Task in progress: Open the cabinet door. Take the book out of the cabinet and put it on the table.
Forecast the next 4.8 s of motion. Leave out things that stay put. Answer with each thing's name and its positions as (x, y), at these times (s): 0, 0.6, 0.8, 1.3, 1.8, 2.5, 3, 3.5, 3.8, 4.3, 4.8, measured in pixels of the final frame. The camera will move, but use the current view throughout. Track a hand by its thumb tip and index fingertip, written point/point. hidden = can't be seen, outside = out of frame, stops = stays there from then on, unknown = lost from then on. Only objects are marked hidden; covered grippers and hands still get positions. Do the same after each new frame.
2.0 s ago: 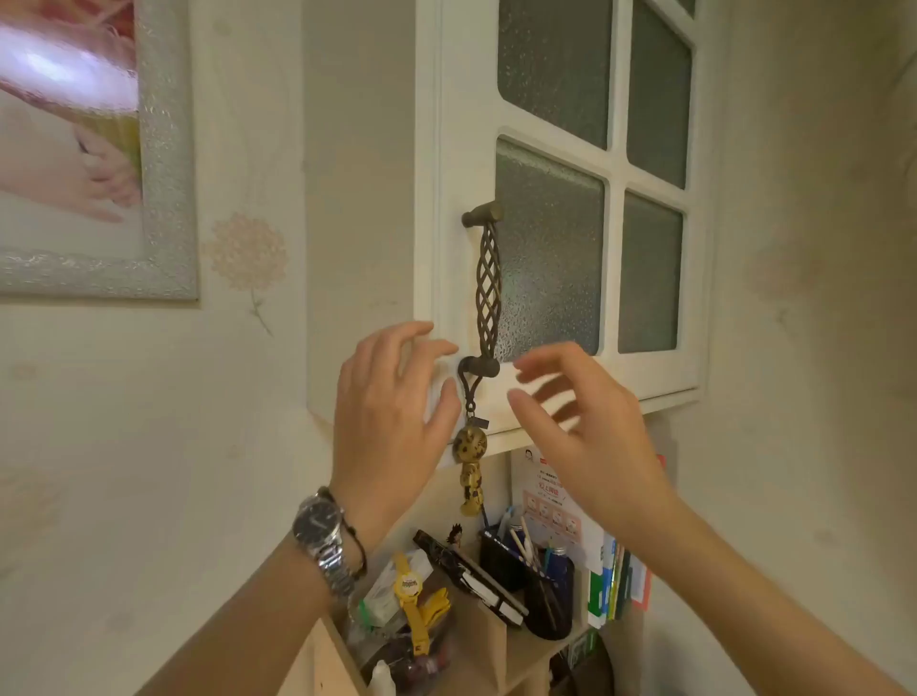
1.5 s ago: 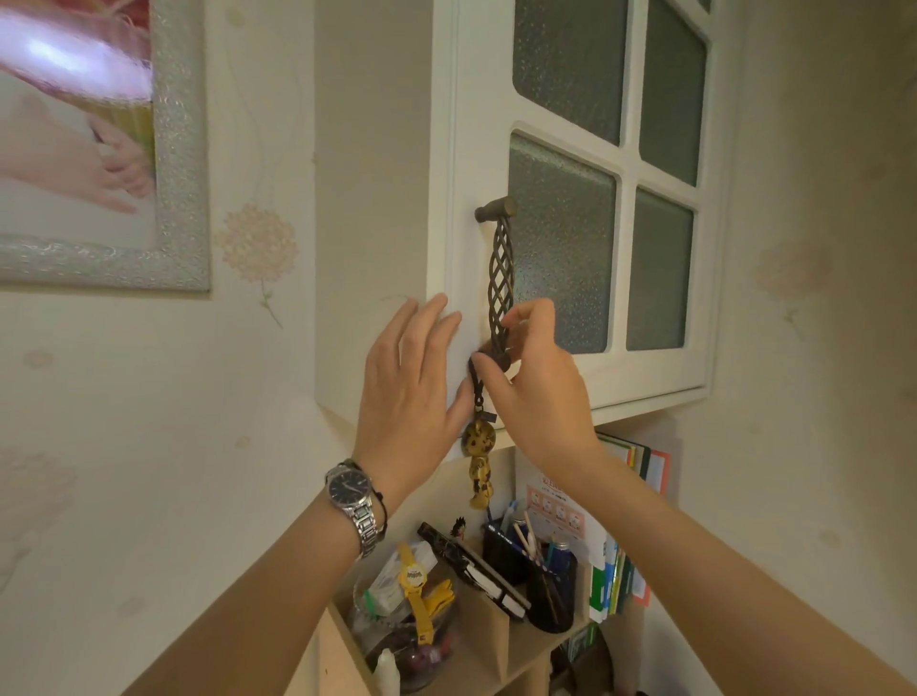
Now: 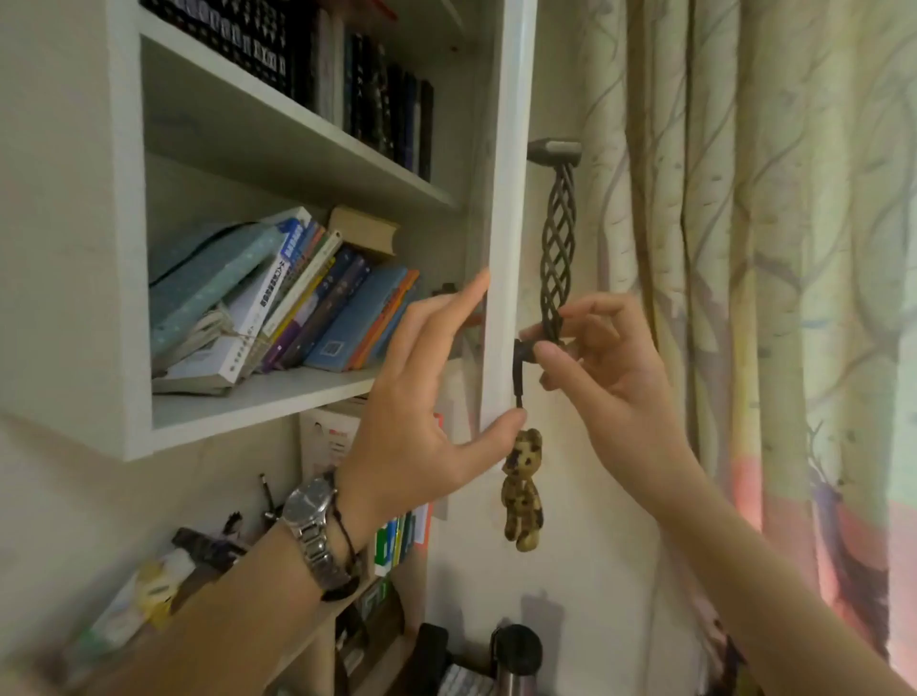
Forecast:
white cabinet door with frosted glass panes: (504, 201) (661, 202) (691, 204) (714, 230) (721, 234) (522, 210) stops
drawing book with anime girl cover: (241, 309) (241, 309) (241, 309) (241, 309) (241, 309) (241, 309) (241, 309) (241, 309) (241, 309) (241, 309) (263, 296)
teal polka-dot notebook: (208, 280) (208, 280) (208, 280) (208, 280) (208, 280) (208, 280) (208, 280) (208, 280) (208, 280) (208, 280) (283, 242)
left hand: (522, 402)/(480, 277) (692, 409)/(688, 317) (705, 398)/(706, 333) (721, 405)/(737, 344) (732, 406)/(742, 349) (603, 345)/(569, 344) (351, 292)/(316, 302) (221, 254)/(185, 267) (232, 246)/(203, 259) (233, 290)/(216, 264) (237, 293)/(248, 264)
right hand: (537, 345)/(560, 318) (698, 361)/(702, 326) (762, 366)/(773, 325) (784, 408)/(842, 330) (793, 395)/(846, 326) (728, 341)/(736, 331) (470, 313)/(477, 299) (378, 294)/(385, 278) (330, 295)/(336, 277) (257, 296)/(282, 265) (243, 308)/(280, 263)

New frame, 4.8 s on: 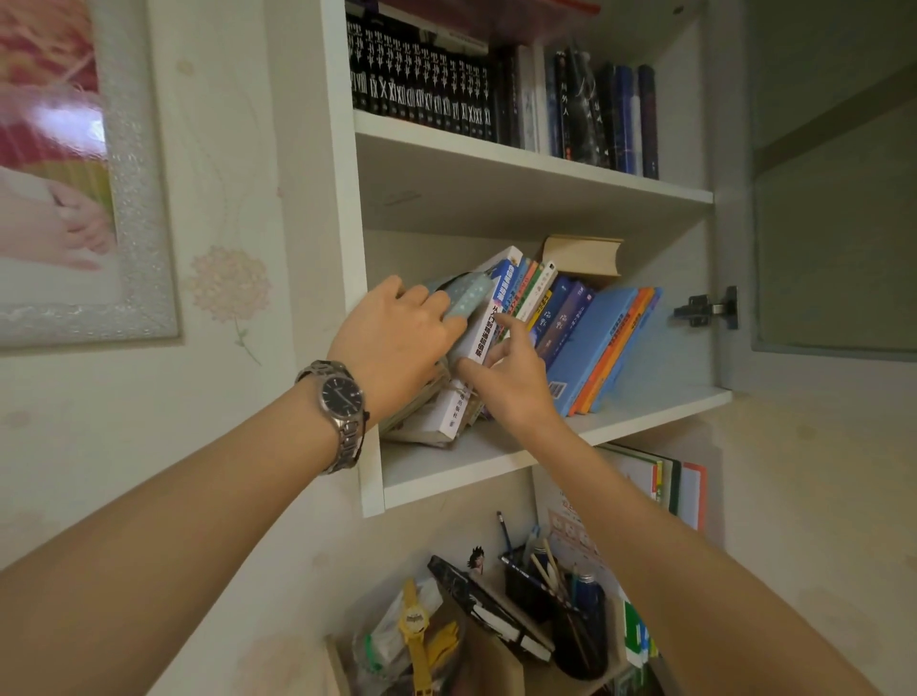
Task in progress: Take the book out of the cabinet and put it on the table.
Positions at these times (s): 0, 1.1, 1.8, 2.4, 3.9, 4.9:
drawing book with anime girl cover: (476, 346) (473, 357) (475, 365) (498, 381) (517, 378) outside
left hand: (449, 347)/(458, 316) (450, 329)/(456, 295) (450, 348)/(453, 302) (472, 342)/(449, 312) (481, 275)/(471, 182) outside
right hand: (457, 360)/(490, 309) (485, 366)/(541, 295) (491, 409)/(577, 297) (507, 423)/(602, 303) (568, 458)/(668, 324) outside

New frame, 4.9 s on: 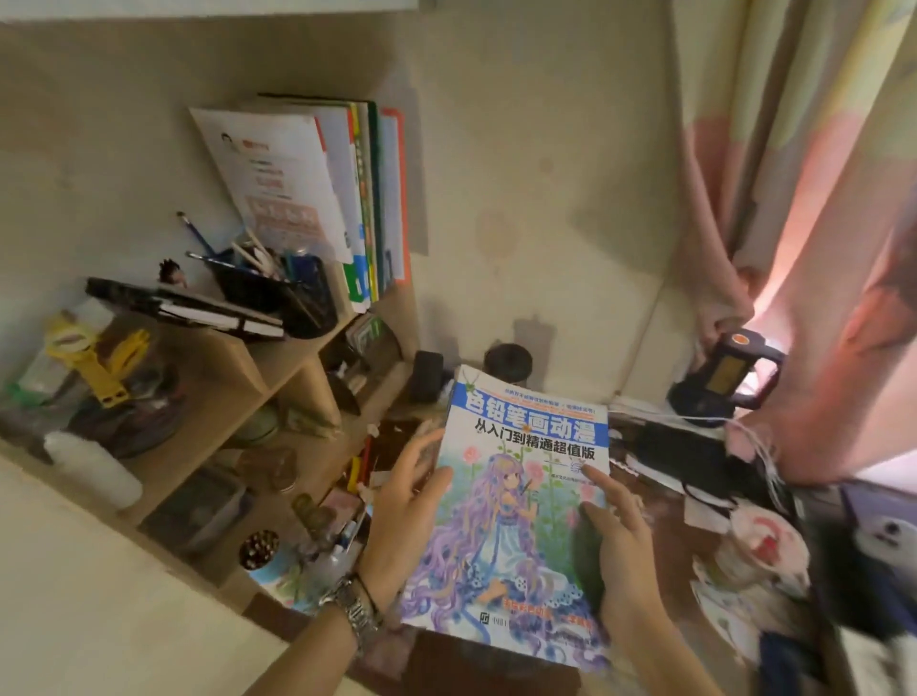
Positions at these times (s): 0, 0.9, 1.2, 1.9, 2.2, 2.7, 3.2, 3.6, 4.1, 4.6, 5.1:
drawing book with anime girl cover: (513, 519) (489, 575) stops
left hand: (450, 471)/(454, 435) (439, 554)/(444, 524) (458, 553)/(446, 529) (412, 391)/(406, 406) (347, 264)/(341, 280) outside unknown
right hand: (584, 506)/(576, 473) (540, 607)/(534, 560) (536, 605)/(529, 578) (514, 410)/(513, 413) (468, 288)/(464, 280) (295, 17)/(281, 1) outside outside outside outside outside

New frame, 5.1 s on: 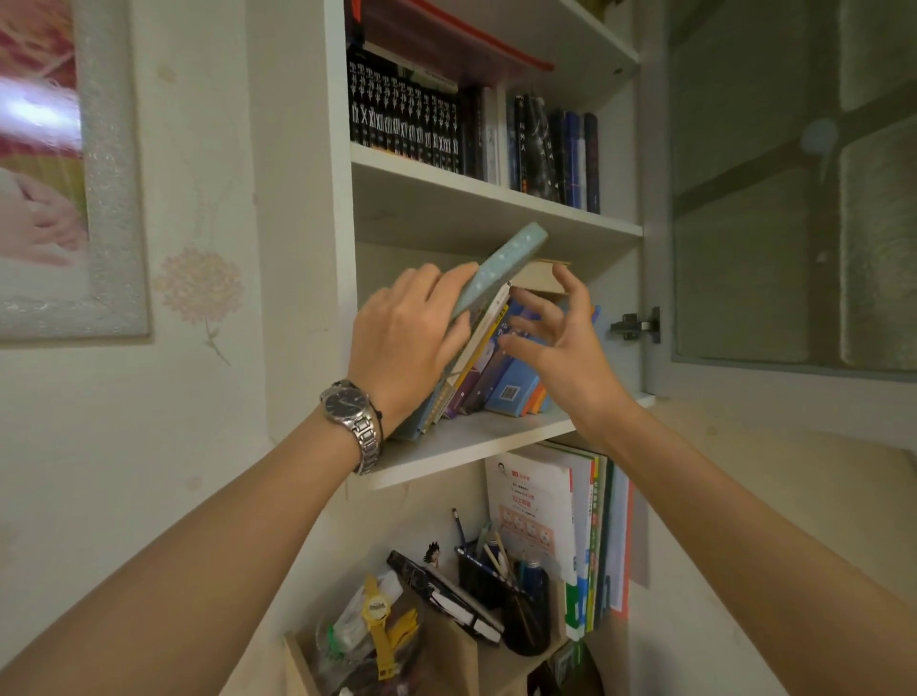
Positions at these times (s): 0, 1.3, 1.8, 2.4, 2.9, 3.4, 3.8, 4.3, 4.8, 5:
teal polka-dot notebook: (480, 287) outside outside outside outside outside outside hidden hidden hidden
left hand: (465, 305)/(466, 266) (703, 686)/(690, 640) outside outside outside outside outside (573, 684)/(573, 682) (493, 469)/(496, 468) (467, 410)/(468, 393)
right hand: (502, 339)/(547, 266) outside outside outside outside outside outside outside/(726, 691) (567, 483)/(557, 465) (526, 437)/(520, 421)

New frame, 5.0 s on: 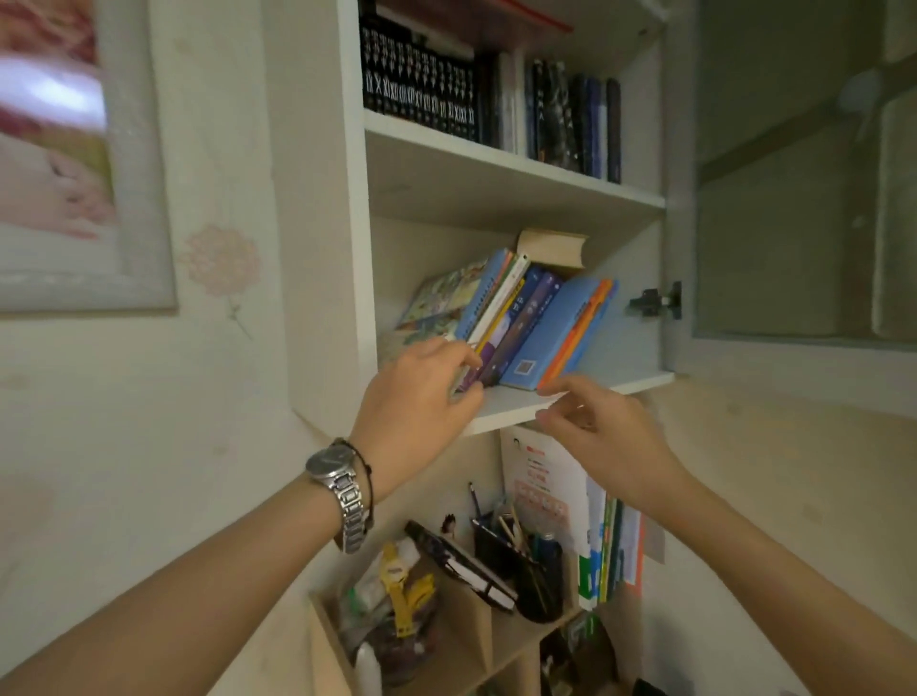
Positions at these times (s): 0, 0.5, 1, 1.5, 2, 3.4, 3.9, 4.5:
cream illustrated notebook: (408, 342) (444, 347) (442, 346) (472, 320) (477, 332) (461, 382) (572, 402) (727, 665)
left hand: (481, 378)/(481, 362) (456, 356)/(444, 314) (444, 358)/(443, 327) (474, 324)/(472, 289) (493, 339)/(489, 301) (448, 416)/(444, 387) (537, 436)/(496, 375) (680, 653)/(667, 548)
right hand: (539, 406)/(533, 390) (543, 380)/(538, 365) (535, 390)/(530, 373) (533, 386)/(530, 369) (476, 409)/(497, 339) (497, 381)/(529, 352) (620, 454)/(670, 425) outside/(813, 695)

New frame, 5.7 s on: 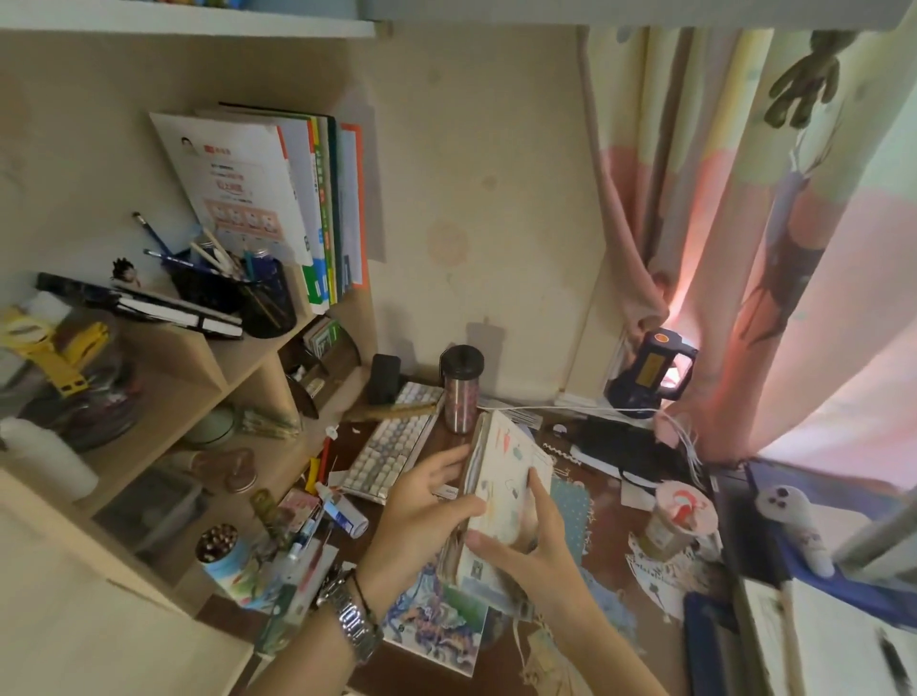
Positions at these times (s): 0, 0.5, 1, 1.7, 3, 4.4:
cream illustrated notebook: (499, 505) (492, 539) (489, 527) (497, 546) (553, 523) hidden
left hand: (481, 505)/(474, 445) (484, 489)/(497, 478) (484, 523)/(477, 504) (473, 559)/(464, 499) (466, 546)/(473, 539) (287, 183)/(297, 178)
right hand: (463, 535)/(524, 460) (451, 574)/(501, 477) (471, 566)/(499, 473) (517, 588)/(533, 522) (571, 557)/(580, 526) (410, 174)/(401, 148)

